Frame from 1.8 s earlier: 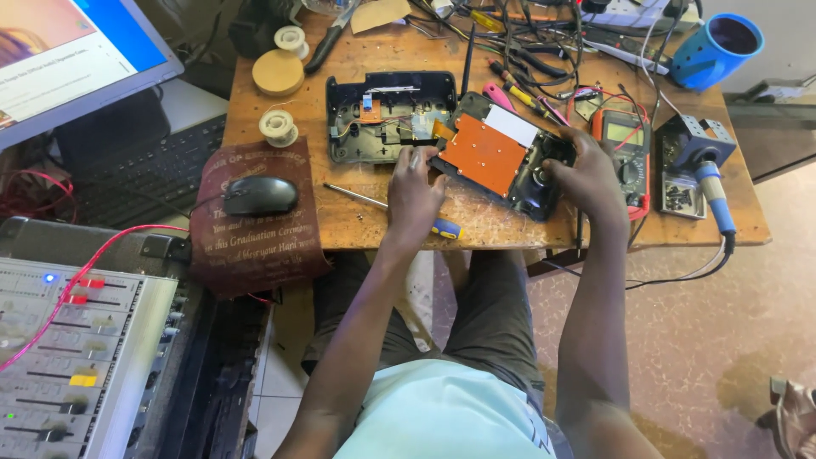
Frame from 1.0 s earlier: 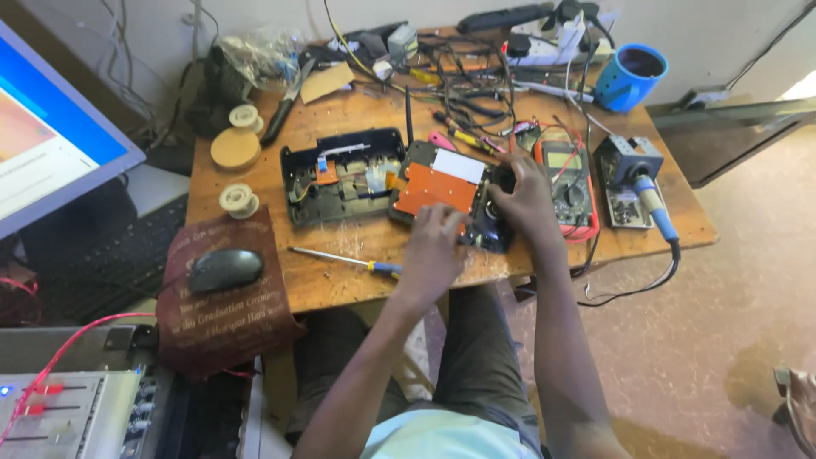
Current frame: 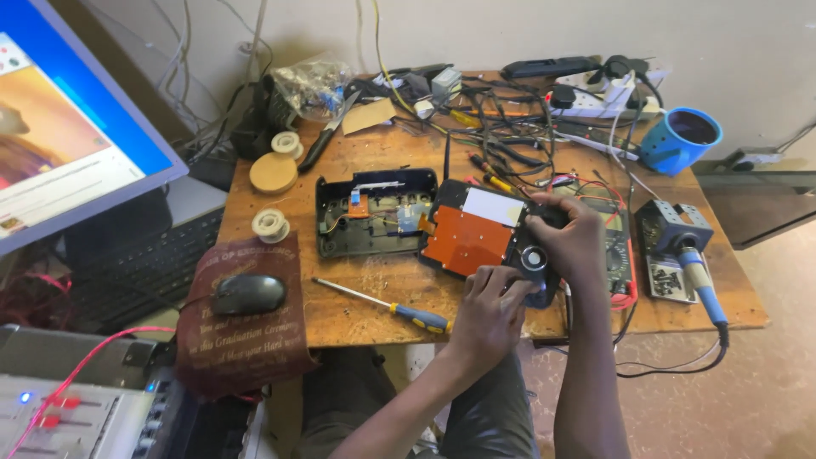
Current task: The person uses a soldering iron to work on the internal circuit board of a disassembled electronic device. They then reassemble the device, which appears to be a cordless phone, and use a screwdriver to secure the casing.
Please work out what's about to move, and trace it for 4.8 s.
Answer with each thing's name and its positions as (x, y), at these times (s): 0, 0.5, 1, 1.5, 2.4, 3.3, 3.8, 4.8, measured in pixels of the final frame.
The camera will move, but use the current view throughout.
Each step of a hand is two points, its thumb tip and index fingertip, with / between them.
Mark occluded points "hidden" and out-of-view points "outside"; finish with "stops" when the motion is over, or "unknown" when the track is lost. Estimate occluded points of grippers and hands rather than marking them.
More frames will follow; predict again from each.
black desk phone with antenna: (485, 240) (475, 228) (471, 231) (476, 230) (446, 207) (372, 202) stops
left hand: (517, 304)/(532, 290) (511, 284)/(527, 281) (508, 284)/(522, 283) (508, 283)/(520, 288) (511, 249)/(464, 179) (336, 241)/(319, 196) (322, 226)/(317, 202) (321, 194)/(318, 179)
right hand: (527, 221)/(532, 197) (507, 199)/(513, 175) (529, 192)/(508, 174) (535, 190)/(516, 170) (474, 170)/(459, 145) (444, 192)/(447, 175) (436, 216)/(437, 198) (431, 216)/(436, 194)

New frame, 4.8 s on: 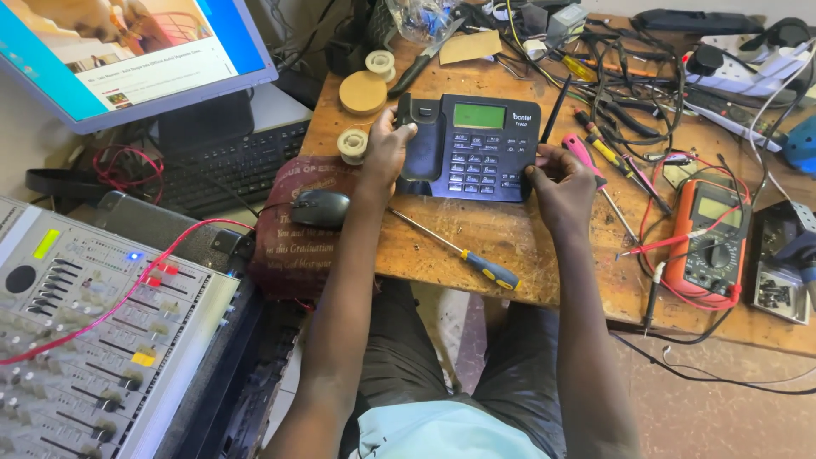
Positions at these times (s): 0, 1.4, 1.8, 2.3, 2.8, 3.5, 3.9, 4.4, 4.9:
black desk phone with antenna: (469, 148) (472, 144) (473, 141) (475, 143) (478, 144) (484, 151) stops
left hand: (419, 124)/(419, 107) (430, 124)/(402, 90) (429, 123)/(406, 89) (434, 126)/(408, 91) (442, 120)/(422, 82) (449, 130)/(420, 91) (450, 138)/(424, 117) (446, 135)/(440, 122) (444, 142)/(433, 114)

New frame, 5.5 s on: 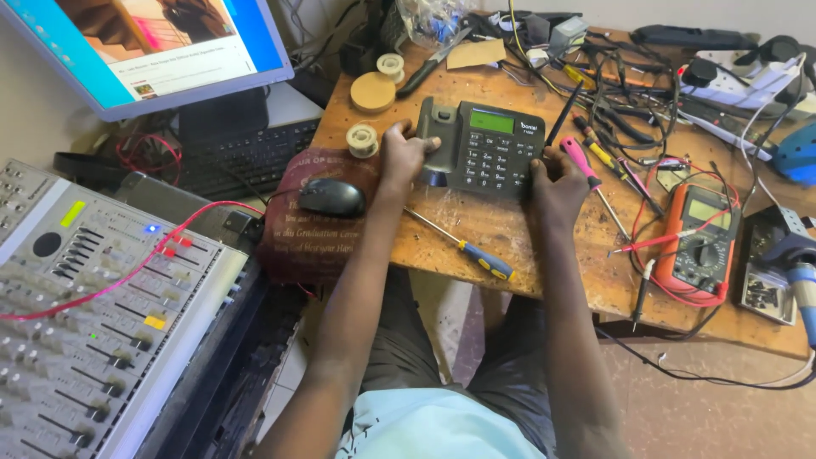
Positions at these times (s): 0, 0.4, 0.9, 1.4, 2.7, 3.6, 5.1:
black desk phone with antenna: (482, 149) (474, 148) (472, 150) (474, 151) (534, 130) (507, 156) (489, 167)
left hand: (442, 142)/(416, 124) (436, 137)/(424, 124) (432, 144)/(424, 130) (431, 144)/(425, 132) (554, 197)/(528, 128) (458, 137)/(456, 126) (432, 165)/(427, 150)
right hand: (525, 164)/(535, 149) (544, 148)/(563, 130) (549, 166)/(542, 140) (534, 200)/(529, 166) (528, 148)/(550, 149) (562, 162)/(553, 159) (535, 164)/(548, 159)

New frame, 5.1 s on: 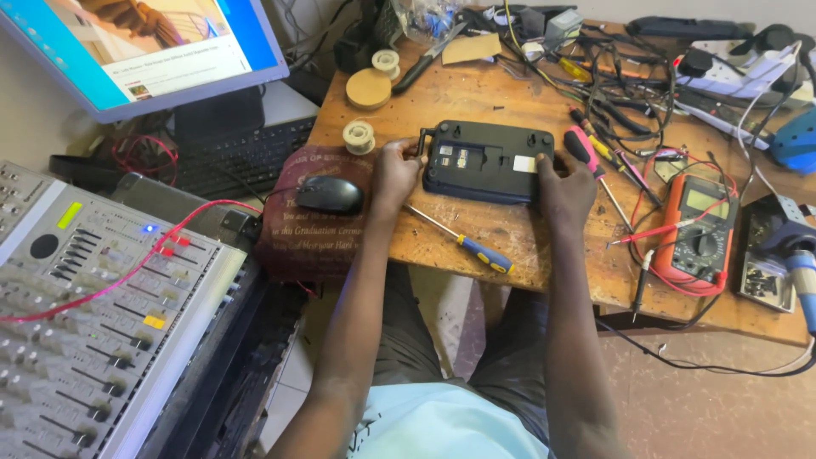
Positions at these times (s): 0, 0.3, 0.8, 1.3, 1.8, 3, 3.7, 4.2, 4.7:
blue and yellow screwdriver: (459, 238) (459, 238) (459, 238) (459, 238) (461, 241) (468, 226) (539, 152) (533, 149) (529, 147)
left hand: (431, 161)/(426, 146) (439, 164)/(426, 151) (445, 160)/(420, 144) (440, 158)/(417, 142) (418, 151)/(411, 134) (404, 167)/(412, 172) (439, 175)/(441, 165) (433, 174)/(438, 168) (430, 172)/(437, 168)
right hand: (535, 158)/(548, 153) (535, 163)/(543, 159) (458, 221)/(455, 212) (468, 219)/(467, 215) (461, 219)/(472, 220) (482, 244)/(484, 229) (576, 131)/(615, 124) (572, 129)/(609, 125) (558, 120)/(596, 117)

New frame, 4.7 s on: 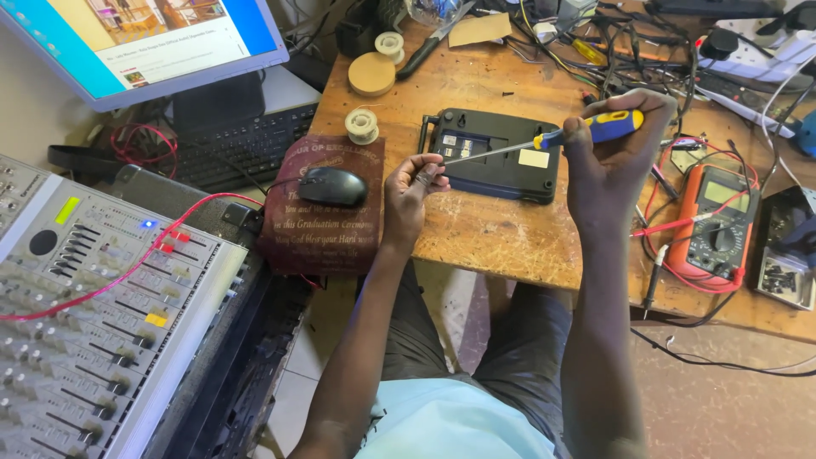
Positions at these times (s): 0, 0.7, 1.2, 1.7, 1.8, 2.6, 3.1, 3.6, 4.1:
blue and yellow screwdriver: (541, 143) (547, 143) (599, 135) (629, 136) (627, 137) (617, 143) (610, 132) (633, 116) (629, 125)
left hand: (433, 164)/(441, 159) (441, 166)/(448, 163) (510, 186)/(518, 177) (557, 180)/(554, 178) (550, 181)/(553, 180) (540, 184)/(554, 177) (565, 175)/(574, 168) (565, 172)/(566, 167) (577, 186)/(562, 172)
right hand: (572, 112)/(613, 108) (577, 113)/(620, 108) (613, 83)/(658, 65) (620, 91)/(652, 68) (613, 95)/(647, 73) (595, 102)/(631, 86) (609, 112)/(633, 58) (599, 90)/(666, 78) (583, 81)/(632, 102)

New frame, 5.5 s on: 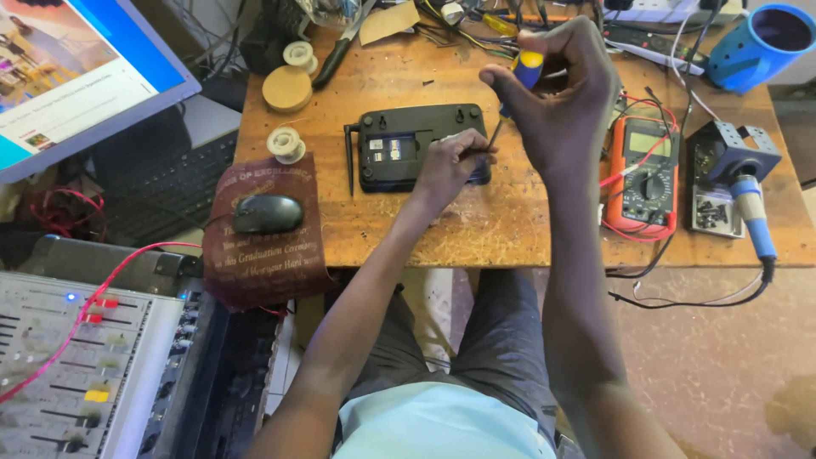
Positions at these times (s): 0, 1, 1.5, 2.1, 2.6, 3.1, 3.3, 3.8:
blue and yellow screwdriver: (506, 108) (488, 118) (497, 107) (493, 108) (440, 125) (447, 136) (454, 133) (456, 124)
left hand: (496, 159)/(493, 154) (493, 159)/(493, 156) (487, 160)/(493, 159) (498, 163)/(493, 155) (354, 205)/(357, 195) (363, 233)/(360, 228) (360, 215)/(359, 211) (374, 188)/(369, 180)
right hand: (486, 62)/(525, 55) (489, 83)/(490, 51) (478, 74)/(514, 48) (472, 62)/(515, 57) (473, 79)/(480, 82) (486, 93)/(488, 89) (495, 91)/(497, 86) (500, 81)/(500, 79)

